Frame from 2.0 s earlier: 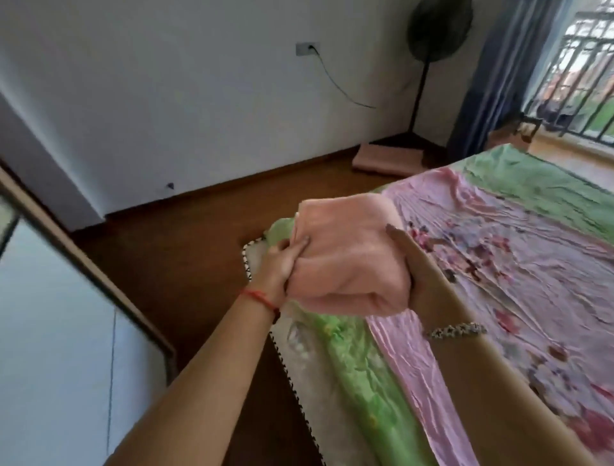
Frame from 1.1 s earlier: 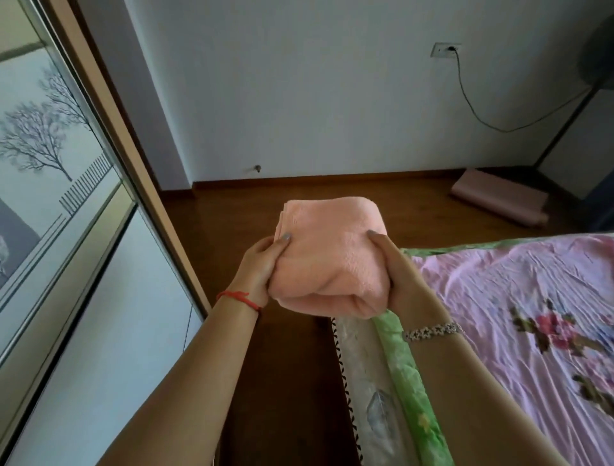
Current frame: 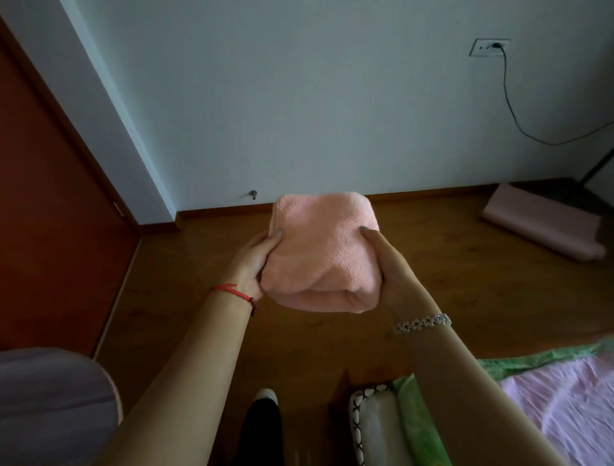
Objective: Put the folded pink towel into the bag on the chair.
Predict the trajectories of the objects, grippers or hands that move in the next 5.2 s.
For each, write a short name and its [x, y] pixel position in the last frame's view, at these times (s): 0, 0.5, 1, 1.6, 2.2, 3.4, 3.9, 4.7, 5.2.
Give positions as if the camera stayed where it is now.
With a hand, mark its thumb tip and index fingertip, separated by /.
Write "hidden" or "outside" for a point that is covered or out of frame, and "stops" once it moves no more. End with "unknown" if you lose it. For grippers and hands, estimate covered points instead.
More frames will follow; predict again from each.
folded peach-pink towel: [321, 251] [342, 177] [423, 142] [522, 140] outside outside outside outside outside
left hand: [283, 229]/[288, 229] [326, 156]/[322, 161] [408, 122]/[407, 124] [514, 117]/[513, 120] outside outside outside outside outside
right hand: [359, 227]/[345, 235] [373, 162]/[362, 171] [452, 132]/[440, 143] [560, 133]/[540, 147] outside outside outside outside outside

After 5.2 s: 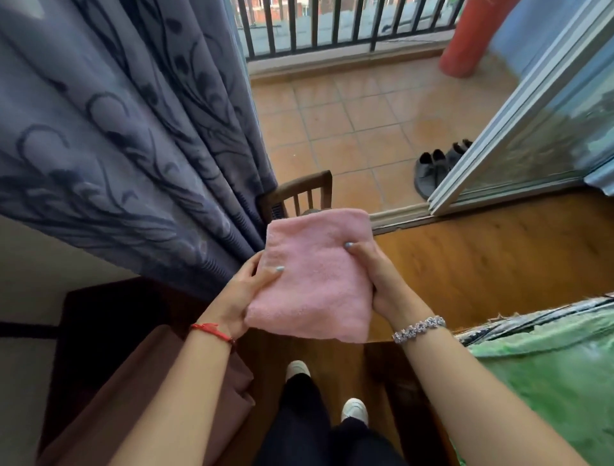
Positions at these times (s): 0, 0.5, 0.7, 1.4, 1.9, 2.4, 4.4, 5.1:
folded peach-pink towel: [315, 276] [291, 252] [292, 263] [303, 254] [318, 246] [326, 247] [314, 250] [315, 254]
left hand: [284, 265]/[282, 249] [270, 261]/[269, 248] [274, 266]/[269, 254] [292, 252]/[285, 234] [309, 245]/[306, 228] [315, 247]/[315, 237] unknown
right hand: [339, 244]/[331, 233] [308, 235]/[313, 229] [306, 247]/[312, 245] [313, 260]/[325, 251] [318, 264]/[331, 253] [322, 262]/[330, 256] [326, 236]/[329, 238] [334, 232]/[334, 238]

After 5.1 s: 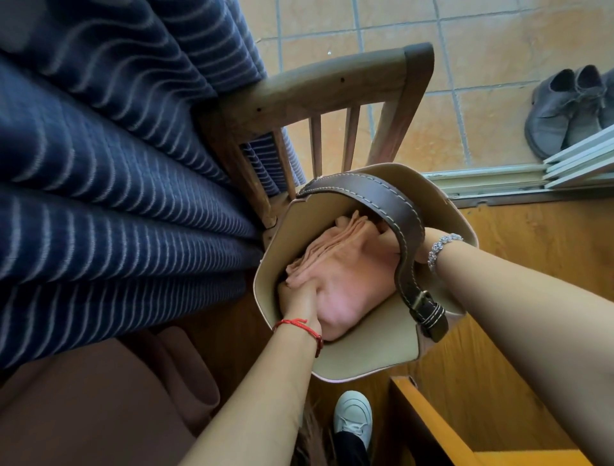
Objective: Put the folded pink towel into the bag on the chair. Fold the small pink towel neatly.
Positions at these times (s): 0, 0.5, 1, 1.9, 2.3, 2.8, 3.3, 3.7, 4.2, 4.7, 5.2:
folded peach-pink towel: [342, 275] [347, 269] [352, 264] [355, 258] [354, 259] [353, 260] [356, 266] [356, 266] [356, 266] [356, 266] hidden

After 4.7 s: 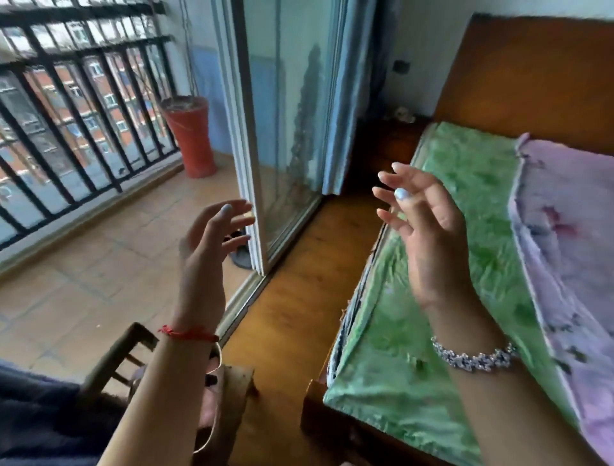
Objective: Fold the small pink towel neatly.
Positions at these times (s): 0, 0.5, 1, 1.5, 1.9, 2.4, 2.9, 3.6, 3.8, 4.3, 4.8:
left hand: [233, 209]/[251, 202] outside unknown
right hand: [397, 194]/[389, 170] outside unknown

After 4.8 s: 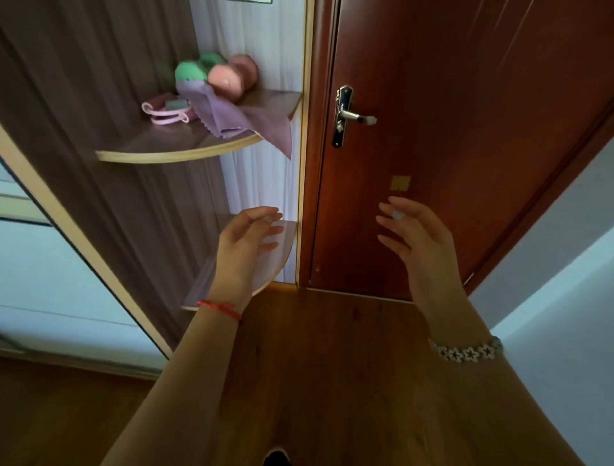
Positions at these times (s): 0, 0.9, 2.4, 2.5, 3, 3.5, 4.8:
small lilac-pink cloth with scalloped edges: [233, 117] [233, 117] [250, 129] [252, 128] [267, 126] [267, 132] [303, 146]
left hand: [270, 216]/[281, 212] [257, 134]/[264, 126] [232, 106]/[225, 107] [234, 105]/[230, 103] [224, 93]/[226, 90] [260, 94]/[262, 86] [277, 94]/[283, 83]
right hand: [395, 211]/[388, 199] [324, 103]/[322, 95] [261, 98]/[269, 97] [265, 98]/[271, 97] [281, 94]/[285, 89] [276, 94]/[279, 99] [314, 119]/[321, 122]

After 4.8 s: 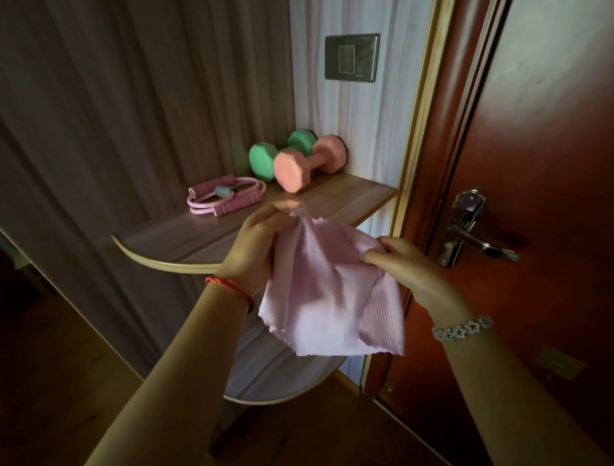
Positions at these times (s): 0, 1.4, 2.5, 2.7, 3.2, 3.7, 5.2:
small lilac-pink cloth with scalloped edges: [331, 289] [351, 304] [310, 350] [299, 342] [294, 341] [288, 338] [294, 366]
left hand: [296, 218]/[302, 208] [347, 343]/[349, 363] [245, 353]/[252, 349] [242, 343]/[244, 343] [245, 339]/[243, 328] [247, 354]/[248, 345] [257, 371]/[255, 372]
right hand: [359, 256]/[370, 263] [370, 258]/[358, 251] [361, 320]/[349, 312] [350, 321]/[348, 312] [340, 317]/[330, 310] [334, 328]/[323, 327] [334, 350]/[337, 356]

